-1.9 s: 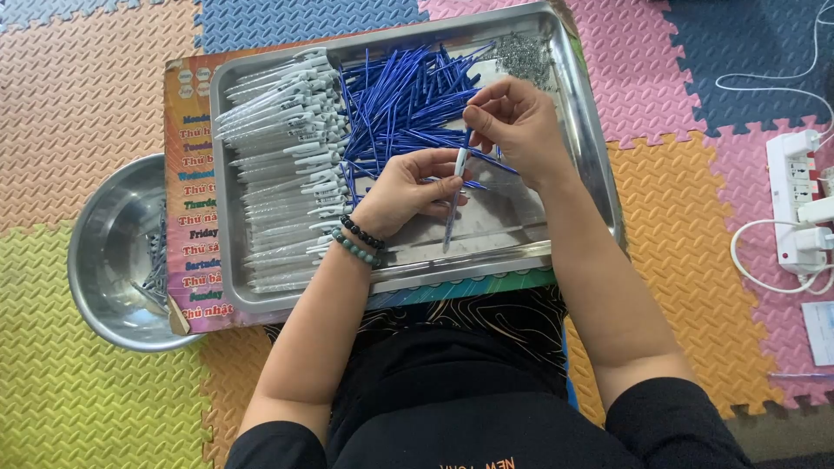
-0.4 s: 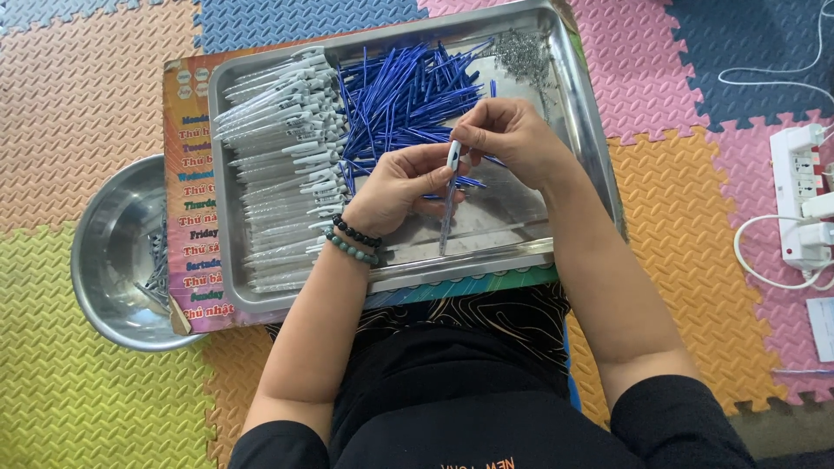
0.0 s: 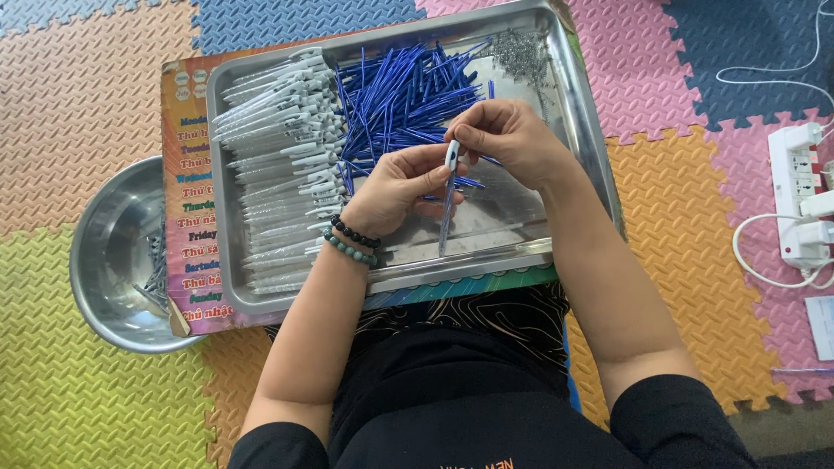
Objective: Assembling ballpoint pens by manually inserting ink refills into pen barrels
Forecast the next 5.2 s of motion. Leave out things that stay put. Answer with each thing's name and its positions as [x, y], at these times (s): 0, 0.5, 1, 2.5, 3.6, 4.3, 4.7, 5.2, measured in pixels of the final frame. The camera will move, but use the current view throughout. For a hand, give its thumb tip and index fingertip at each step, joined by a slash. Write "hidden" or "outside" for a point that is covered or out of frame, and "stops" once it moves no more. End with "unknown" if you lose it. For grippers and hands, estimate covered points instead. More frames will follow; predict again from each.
clear pen barrel with white clip: [448, 197] [412, 170] [125, 200] hidden hidden hidden hidden hidden
clear pen barrel with white clip: hidden hidden hidden [442, 184] [426, 173] [442, 196] [443, 197] [439, 190]
thin blue ink refill: hidden hidden hidden hidden [456, 139] [481, 86] [476, 92] hidden
left hand: [445, 171]/[456, 149] [412, 135]/[390, 90] [127, 187]/[95, 167] [445, 183]/[447, 138] [429, 167]/[410, 105] [445, 192]/[450, 140] [447, 196]/[451, 145] [444, 187]/[443, 135]
right hand: [453, 132]/[454, 137] [484, 117]/[479, 114] [455, 172]/[457, 168] [455, 118]/[464, 113] [459, 135]/[461, 132] [476, 97]/[519, 27] [469, 102]/[505, 34] [453, 121]/[450, 119]

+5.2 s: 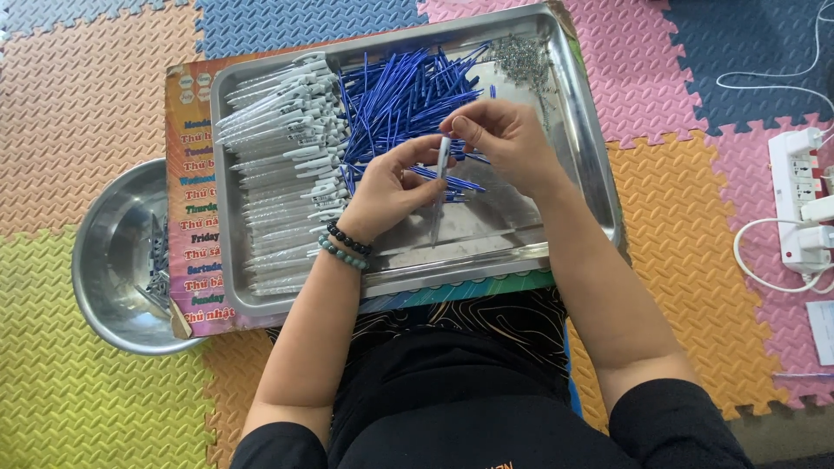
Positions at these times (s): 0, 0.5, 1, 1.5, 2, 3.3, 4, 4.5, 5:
clear pen barrel with white clip: [439, 190] [421, 167] [428, 174] [427, 178] [428, 190] [433, 185] [429, 180] stops
left hand: [444, 188]/[444, 135] [420, 156]/[401, 101] [429, 168]/[417, 112] [433, 173]/[425, 117] [435, 186]/[441, 135] [442, 184]/[448, 152] [437, 174]/[443, 141] stops
right hand: [454, 121]/[450, 119] [450, 159]/[452, 153] [451, 143]/[454, 91] [456, 126]/[452, 123] [462, 127]/[456, 127] [468, 118]/[462, 106] [457, 124]/[456, 128] [458, 128]/[456, 129] [478, 110]/[469, 91]

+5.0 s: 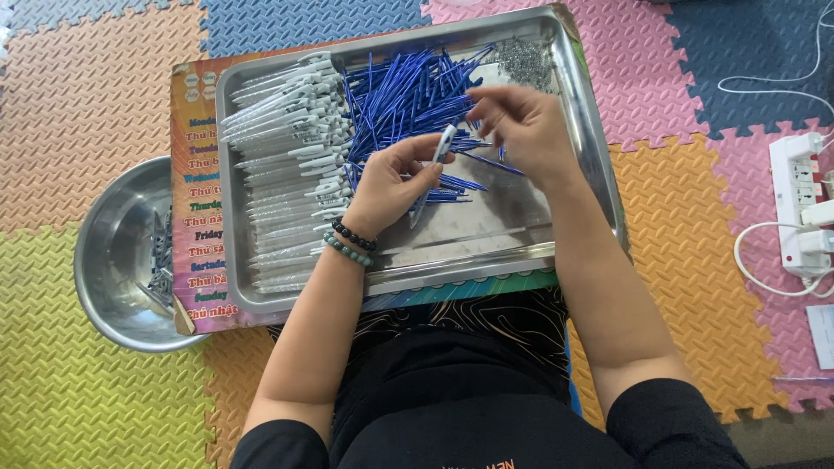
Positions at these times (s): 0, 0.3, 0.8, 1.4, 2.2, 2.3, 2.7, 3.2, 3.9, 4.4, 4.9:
clear pen barrel with white clip: [430, 176] [419, 164] [183, 125] hidden hidden hidden hidden hidden hidden hidden hidden
clear pen barrel with white clip: hidden hidden hidden hidden hidden [288, 97] [458, 176] [462, 185] [455, 183] [443, 168] [449, 176]
left hand: [439, 173]/[445, 137] [426, 154]/[423, 118] [207, 139]/[158, 100] [145, 175]/[111, 149] [297, 127]/[302, 118] [308, 106]/[309, 85] [461, 158]/[452, 121] [466, 172]/[470, 136] [451, 160]/[451, 123] [441, 149]/[435, 113] [448, 157]/[442, 119]
right hand: [481, 109]/[473, 90] [514, 122]/[518, 117] [511, 136]/[523, 138] [512, 119]/[511, 107] [504, 117]/[497, 108] [499, 116]/[491, 105] [477, 111]/[487, 103] [470, 116]/[482, 109] [477, 132]/[481, 126] [490, 138]/[489, 136] [491, 130]/[488, 115]

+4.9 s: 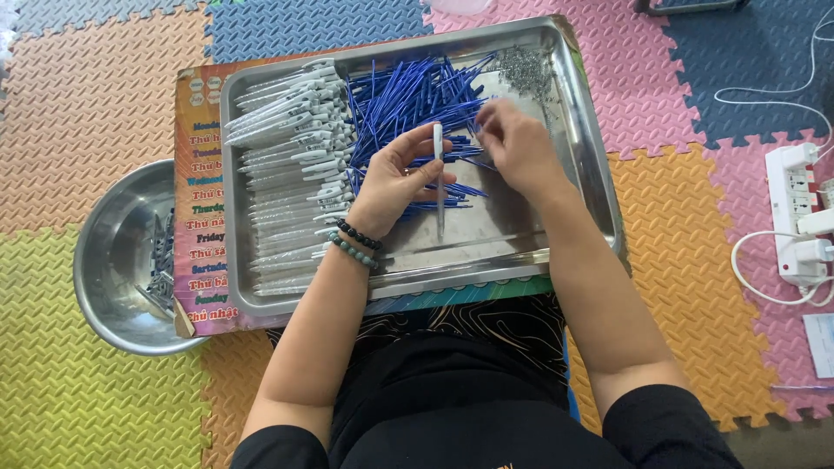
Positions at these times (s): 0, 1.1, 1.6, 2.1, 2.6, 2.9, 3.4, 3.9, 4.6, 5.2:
clear pen barrel with white clip: [440, 181] [445, 192] [417, 161] [427, 176] [437, 186] [441, 192] [447, 201] stops
thin blue ink refill: [480, 129] [457, 135] hidden hidden hidden hidden hidden hidden hidden hidden
left hand: [439, 162]/[434, 125] [450, 179]/[451, 141] [410, 143]/[402, 107] [427, 154]/[420, 119] [441, 167]/[437, 132] [448, 178]/[449, 142] [453, 192]/[460, 157] [454, 190]/[463, 158] [450, 183]/[457, 151] [451, 181]/[456, 149]
right hand: [483, 136]/[480, 121] [471, 114]/[461, 115] [444, 191]/[447, 184] [459, 141]/[463, 114] [467, 128]/[470, 100] [468, 130]/[475, 102] [473, 122]/[484, 98] [472, 121]/[475, 106] [466, 118]/[466, 122] [459, 132]/[464, 133]

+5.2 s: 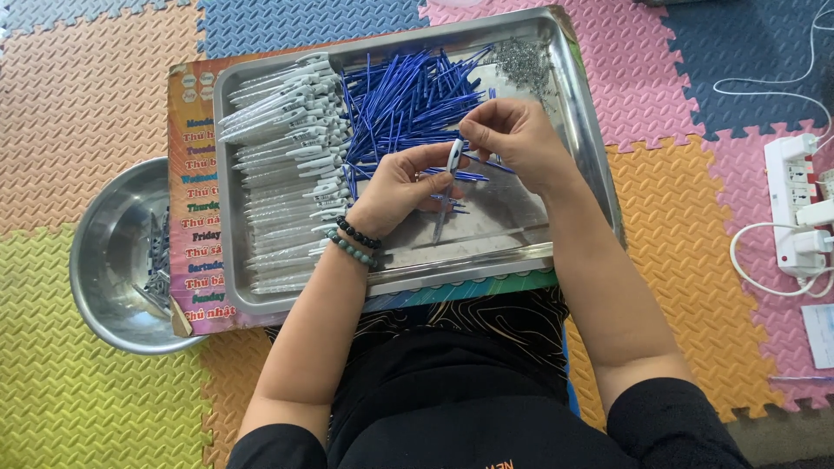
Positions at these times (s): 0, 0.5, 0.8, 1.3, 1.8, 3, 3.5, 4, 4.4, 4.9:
clear pen barrel with white clip: [446, 193] [446, 193] [449, 188] [450, 179] [451, 179] [384, 125] [88, 203] [118, 237] [149, 271] [149, 271]
left hand: [450, 177]/[456, 145] [450, 179]/[456, 146] [455, 186]/[459, 141] [454, 194]/[461, 155] [454, 195]/[460, 156] [409, 152]/[394, 105] [108, 225]/[80, 195] [248, 170]/[249, 149] [290, 166]/[290, 156] [282, 158]/[288, 153]
right hand: [458, 127]/[463, 128] [457, 129]/[462, 134] [460, 122]/[465, 126] [471, 111]/[476, 118] [473, 116]/[477, 122] unknown

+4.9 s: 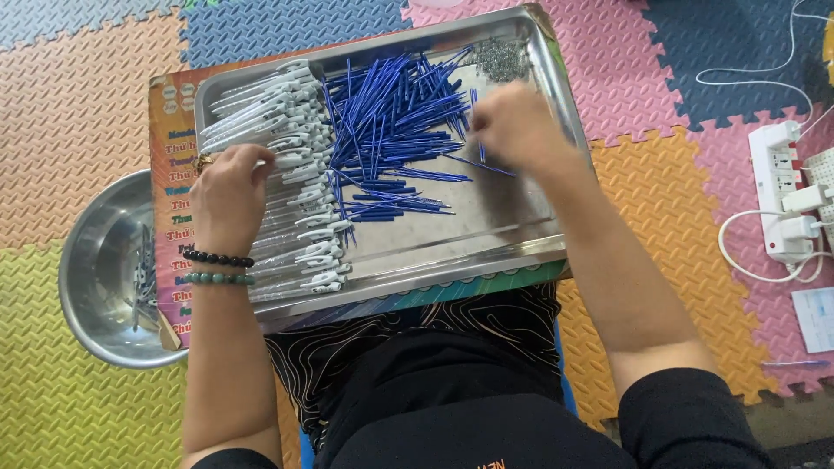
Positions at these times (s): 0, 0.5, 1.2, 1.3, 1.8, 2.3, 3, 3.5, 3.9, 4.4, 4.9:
clear pen barrel with white clip: [278, 159] [391, 154] [423, 189] [422, 188] [419, 188] [413, 183] [424, 198] [427, 199] [423, 196] [411, 179] [409, 181]
thin blue ink refill: [480, 164] [480, 164] [480, 164] [480, 164] [477, 165] [467, 153] [458, 84] [452, 89] hidden hidden hidden
left hand: [263, 165]/[268, 160] [393, 139]/[384, 105] [427, 185]/[429, 144] [424, 182]/[427, 141] [421, 176]/[420, 136] [412, 163]/[407, 127] [427, 186]/[431, 149] [428, 189]/[434, 152] [425, 182]/[426, 144] [408, 161]/[393, 111] [408, 161]/[396, 119]
right hand: [482, 132]/[480, 134] [443, 177]/[443, 167] [427, 125]/[436, 117] [427, 131]/[436, 120] [468, 160]/[469, 154] [453, 138]/[438, 127] [443, 111]/[456, 73] [440, 113]/[478, 27] [430, 116]/[420, 122] [457, 115]/[457, 113] [445, 136]/[446, 133]

